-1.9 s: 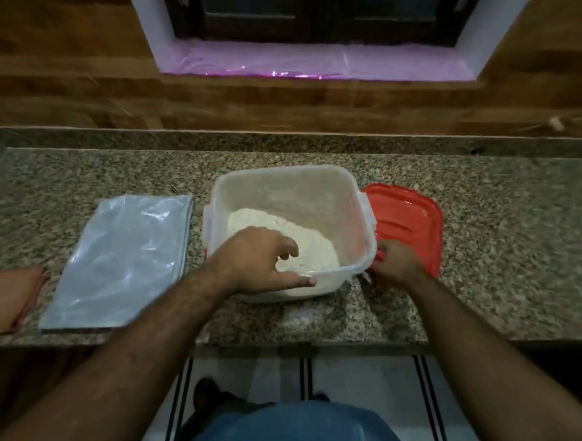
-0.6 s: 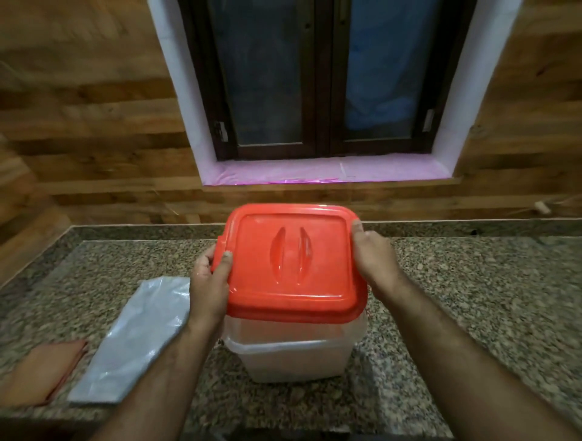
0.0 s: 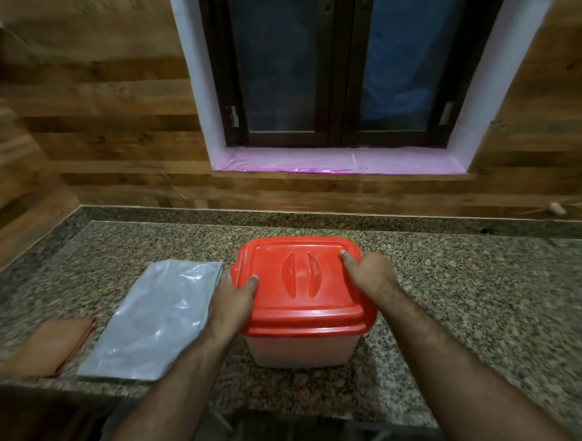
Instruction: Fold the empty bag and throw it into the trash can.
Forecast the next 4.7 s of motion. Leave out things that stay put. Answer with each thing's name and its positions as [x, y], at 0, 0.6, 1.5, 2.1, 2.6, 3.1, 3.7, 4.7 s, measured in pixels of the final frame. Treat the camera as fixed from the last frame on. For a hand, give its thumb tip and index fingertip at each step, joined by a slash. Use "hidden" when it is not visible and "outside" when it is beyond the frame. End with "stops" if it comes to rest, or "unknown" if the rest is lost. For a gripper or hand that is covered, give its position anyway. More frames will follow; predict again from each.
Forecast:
translucent plastic flour container: [303, 346] [303, 346] [301, 348] [301, 258] [303, 246] stops
red container lid: [302, 282] [302, 283] [300, 283] [300, 210] [304, 203] stops
empty white plastic bag: [156, 318] [156, 318] [156, 318] [156, 318] [156, 318] [156, 318] [145, 315] [149, 309]
left hand: [256, 275]/[249, 271] [263, 276]/[253, 283] [274, 293]/[239, 265] [283, 209]/[258, 199] [270, 221]/[243, 207] [175, 315]/[159, 305] [130, 306]/[134, 304] [129, 311]/[132, 301]
right hand: [341, 248]/[356, 270] [334, 262]/[343, 282] [317, 285]/[355, 263] [314, 207]/[341, 201] [307, 234]/[348, 221] [228, 321]/[240, 319] [191, 317]/[206, 310] [207, 314]/[204, 302]

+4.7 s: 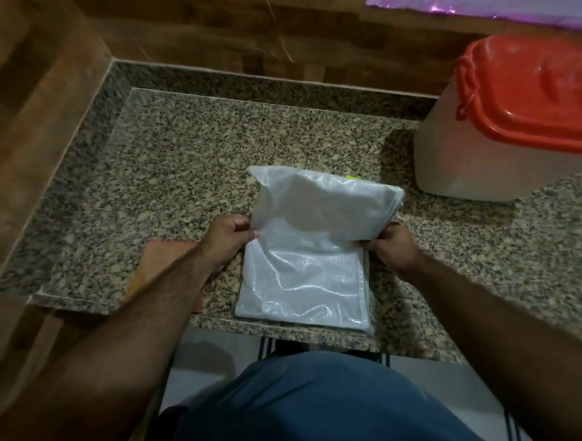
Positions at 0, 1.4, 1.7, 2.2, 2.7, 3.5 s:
empty white plastic bag: [311, 250] [306, 264] [319, 216] [323, 231] [327, 257] outside
left hand: [256, 238]/[262, 227] [288, 244]/[296, 231] [296, 213]/[289, 199] [281, 227]/[289, 209] [277, 233]/[281, 228] [236, 389]/[215, 358]
right hand: [358, 247]/[356, 234] [385, 208]/[384, 212] [350, 214]/[340, 206] [347, 234]/[339, 216] [350, 215]/[331, 233] [262, 335]/[243, 328]

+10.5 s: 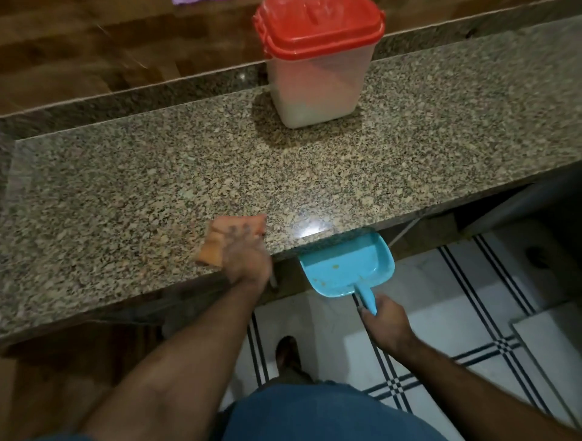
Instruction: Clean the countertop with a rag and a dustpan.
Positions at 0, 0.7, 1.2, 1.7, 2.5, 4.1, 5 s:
orange rag: [231, 236] [225, 216] [443, 147] [456, 182] [430, 184] [271, 285] outside
blue dustpan: [347, 266] [372, 253] [416, 241] [438, 236] [424, 235] [312, 301] outside
left hand: [256, 238]/[247, 224] [224, 223]/[220, 209] [446, 146]/[439, 150] [454, 186]/[463, 181] [415, 179]/[413, 192] [259, 288]/[252, 258] outside
right hand: [363, 308]/[368, 308] [389, 290]/[396, 291] [422, 278]/[428, 279] [446, 270]/[452, 271] [446, 268]/[451, 268] [346, 342]/[353, 334] outside

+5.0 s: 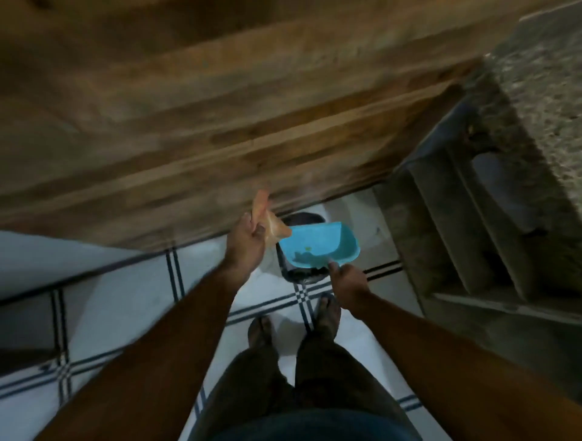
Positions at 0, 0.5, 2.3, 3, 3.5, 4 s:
orange rag: [268, 220] [268, 252] [262, 265] [343, 247] outside outside
blue dustpan: [318, 246] [315, 270] [310, 257] [305, 267] stops
left hand: [259, 225]/[261, 210] [277, 256]/[274, 249] [270, 262]/[271, 266] [322, 247]/[334, 221] outside outside
right hand: [330, 259]/[333, 282] [314, 267]/[323, 274] [304, 299]/[319, 292] [366, 254]/[362, 246] outside outside

